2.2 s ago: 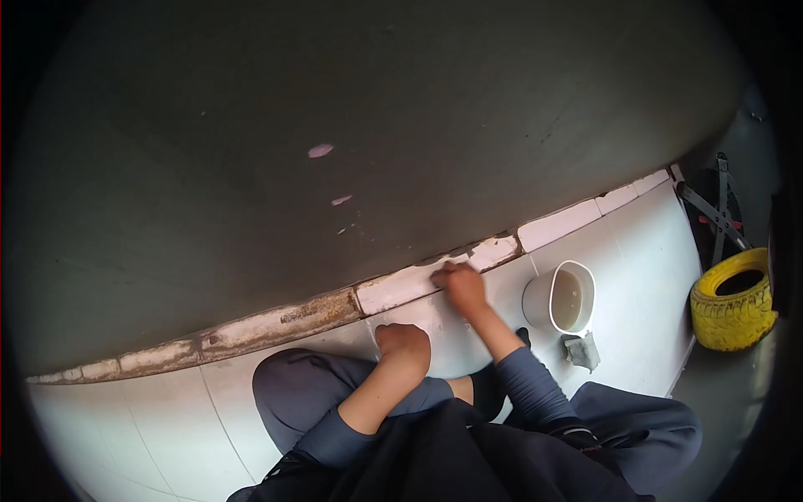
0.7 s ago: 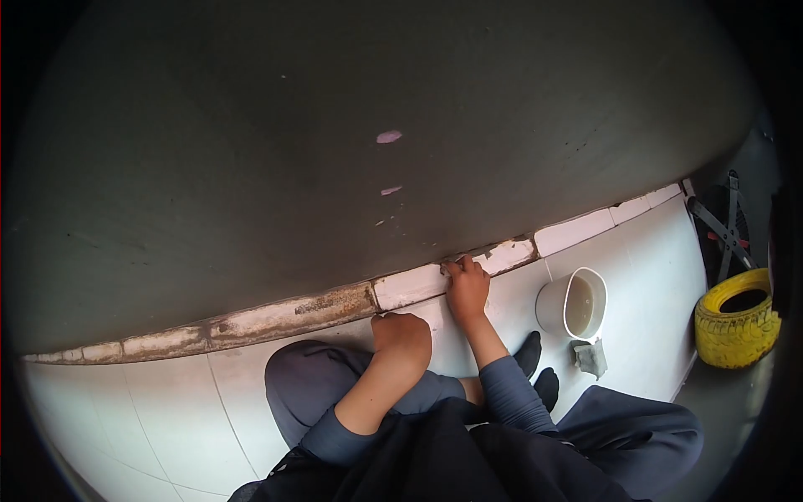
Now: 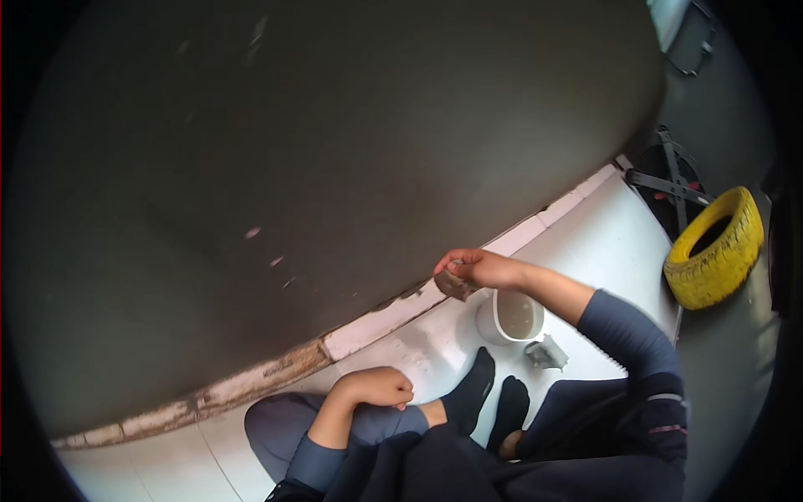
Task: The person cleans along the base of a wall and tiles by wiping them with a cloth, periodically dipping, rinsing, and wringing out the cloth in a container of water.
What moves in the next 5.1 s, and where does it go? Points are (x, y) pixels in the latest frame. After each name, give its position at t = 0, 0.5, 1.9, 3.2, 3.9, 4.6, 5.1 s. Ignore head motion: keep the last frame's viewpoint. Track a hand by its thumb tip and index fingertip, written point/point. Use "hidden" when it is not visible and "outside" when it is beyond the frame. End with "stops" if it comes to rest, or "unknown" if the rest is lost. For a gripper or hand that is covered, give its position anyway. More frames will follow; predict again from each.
small grey wiping cloth: (453, 284) (554, 273) (502, 308) (520, 304) (527, 304) (537, 299) (535, 297)
left hand: (409, 393)/(401, 402) (416, 364)/(420, 377) (510, 368)/(508, 383) (518, 315)/(514, 291) (525, 308)/(516, 298) (531, 311)/(523, 295) (519, 298)/(511, 280)
right hand: (446, 260)/(435, 268) (551, 278)/(541, 264) (503, 317)/(501, 305) (518, 310)/(516, 294) (540, 302)/(541, 296) (556, 286)/(554, 287) (556, 282)/(559, 283)

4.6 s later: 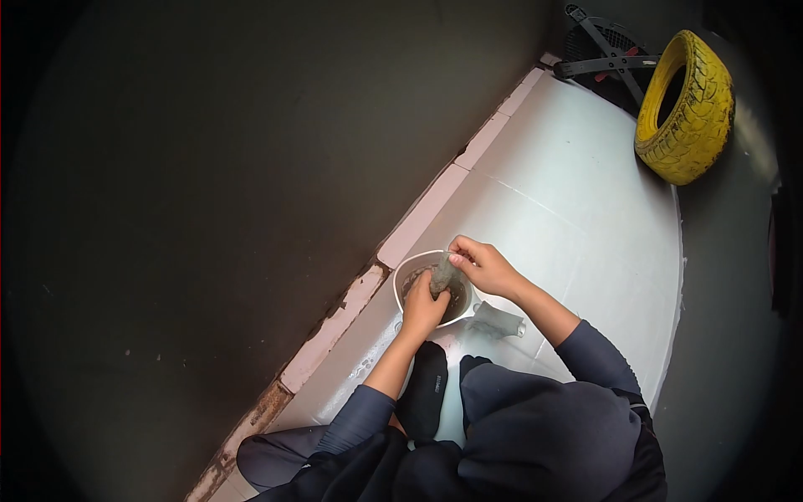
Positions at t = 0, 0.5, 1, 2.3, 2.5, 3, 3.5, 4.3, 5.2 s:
left hand: (446, 287)/(433, 271) (428, 278)/(412, 262) (430, 278)/(429, 263) (428, 272)/(427, 267) (427, 274)/(429, 264) (432, 284)/(430, 273) (427, 289)/(419, 259) (435, 293)/(430, 267) (437, 284)/(435, 274)
right hand: (451, 255)/(454, 254) (455, 248)/(463, 245) (454, 296)/(464, 293) (434, 300)/(444, 280) (437, 292)/(444, 279) (460, 254)/(461, 254) (446, 260)/(448, 259) (447, 250)/(446, 242) (457, 278)/(449, 261)

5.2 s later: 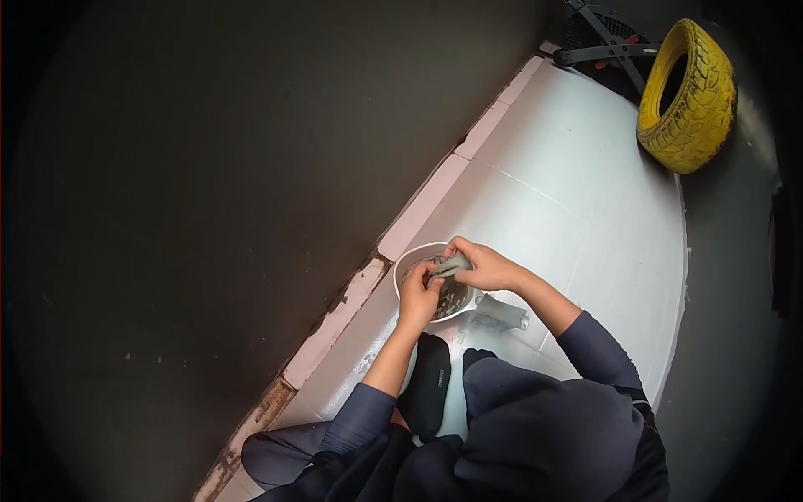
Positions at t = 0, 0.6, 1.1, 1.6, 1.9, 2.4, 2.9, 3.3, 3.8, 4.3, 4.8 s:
small grey wiping cloth: (449, 269) (434, 273) (430, 283) (435, 274) (434, 273) (434, 280) (437, 275) (434, 278) (430, 290) (336, 280) (257, 354)
left hand: (438, 277)/(435, 266) (422, 270)/(419, 261) (417, 286)/(423, 275) (423, 282)/(423, 280) (421, 283)/(422, 284) (421, 285)/(422, 285) (425, 280)/(432, 264) (419, 271)/(431, 257) (352, 333)/(354, 316) (279, 360)/(278, 351) (259, 362)/(257, 350)
right hand: (458, 271)/(449, 254) (435, 284)/(428, 270) (431, 301)/(429, 281) (438, 298)/(439, 291) (438, 297)/(440, 293) (445, 299)/(443, 292) (426, 295)/(438, 293) (427, 291)/(435, 291) (423, 287)/(435, 290) (354, 276)/(318, 251) (262, 362)/(236, 352)

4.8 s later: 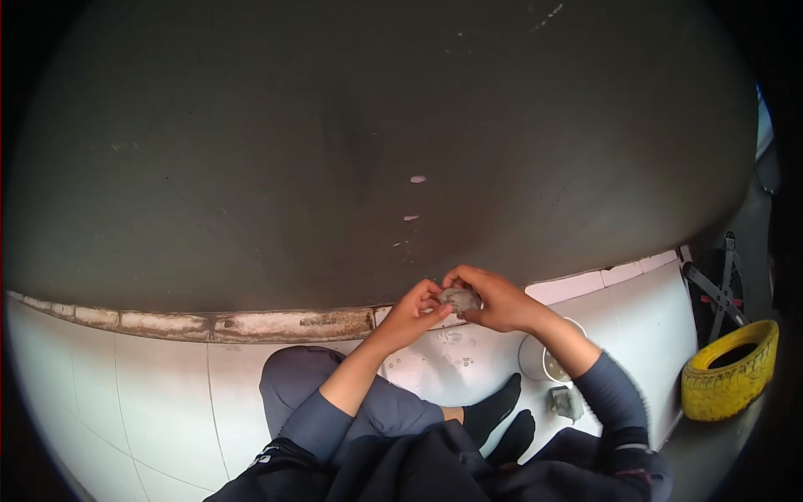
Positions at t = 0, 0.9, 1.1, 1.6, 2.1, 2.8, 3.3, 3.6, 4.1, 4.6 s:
small grey wiping cloth: (460, 300) (442, 317) (438, 320) (434, 326) (435, 327) (441, 336) (551, 289) (519, 311) (514, 296) (473, 298)
left hand: (451, 307)/(448, 292) (426, 319)/(432, 299) (424, 317)/(427, 306) (431, 329)/(435, 314) (423, 325)/(425, 313) (436, 312)/(437, 298) (441, 327)/(438, 312) (437, 329)/(433, 315) (439, 326)/(434, 312) (430, 320)/(424, 304)
right hand: (466, 312)/(448, 282) (468, 324)/(469, 313) (468, 330)/(468, 323) (438, 344)/(435, 326) (456, 324)/(453, 315) (456, 345)/(459, 337) (536, 298)/(543, 293) (529, 292)/(529, 287) (513, 289)/(510, 291) (468, 302)/(466, 298)

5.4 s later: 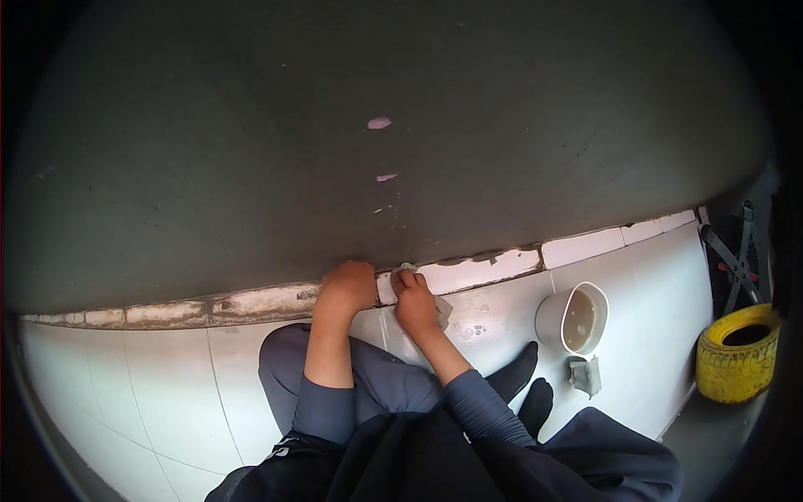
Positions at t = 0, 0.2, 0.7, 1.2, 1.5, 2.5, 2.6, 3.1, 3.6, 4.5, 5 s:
small grey wiping cloth: (414, 281) (420, 292) (432, 294) (430, 286) (432, 285) (437, 284) (440, 284) (544, 249) (645, 283) (623, 335) (564, 324)
left hand: (364, 284)/(363, 282) (367, 283)/(368, 280) (372, 284)/(373, 281) (373, 283)/(372, 280) (368, 283)/(368, 281) (367, 282)/(367, 281) (368, 282)/(368, 281) (398, 284)/(399, 279) (421, 299)/(434, 295) (567, 354)/(577, 344) (563, 364)/(572, 352)
right hand: (402, 291)/(394, 272) (397, 292)/(386, 274) (390, 294)/(378, 287) (391, 293)/(378, 292) (397, 296)/(384, 300) (448, 283)/(443, 285) (451, 281)/(447, 283) (552, 245)/(554, 245) (657, 290)/(657, 279) (641, 315)/(643, 317) (573, 335)/(574, 330)

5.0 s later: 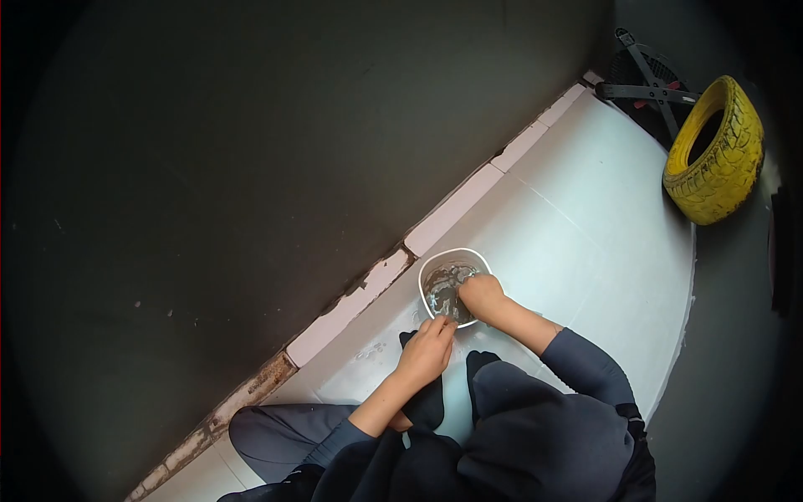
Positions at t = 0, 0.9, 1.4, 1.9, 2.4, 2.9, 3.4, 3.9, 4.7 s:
small grey wiping cloth: (453, 296) (439, 329) (438, 327) (435, 326) (435, 324) (437, 324) (439, 323) (448, 326) (353, 293)
white plastic water container: (455, 287) (449, 320) stops
left hand: (451, 338)/(455, 322) (454, 373)/(452, 359) (450, 372)/(450, 359) (449, 372)/(450, 358) (450, 372)/(449, 358) (449, 372)/(449, 358) (448, 372)/(448, 358) (423, 385)/(432, 365) (355, 385)/(353, 378)
right hand: (469, 299)/(470, 294) (440, 335)/(428, 317) (449, 333)/(441, 321) (441, 331)/(431, 318) (444, 332)/(431, 320) (445, 337)/(433, 324) (434, 330)/(434, 316) (431, 324)/(451, 324) (374, 300)/(343, 288)

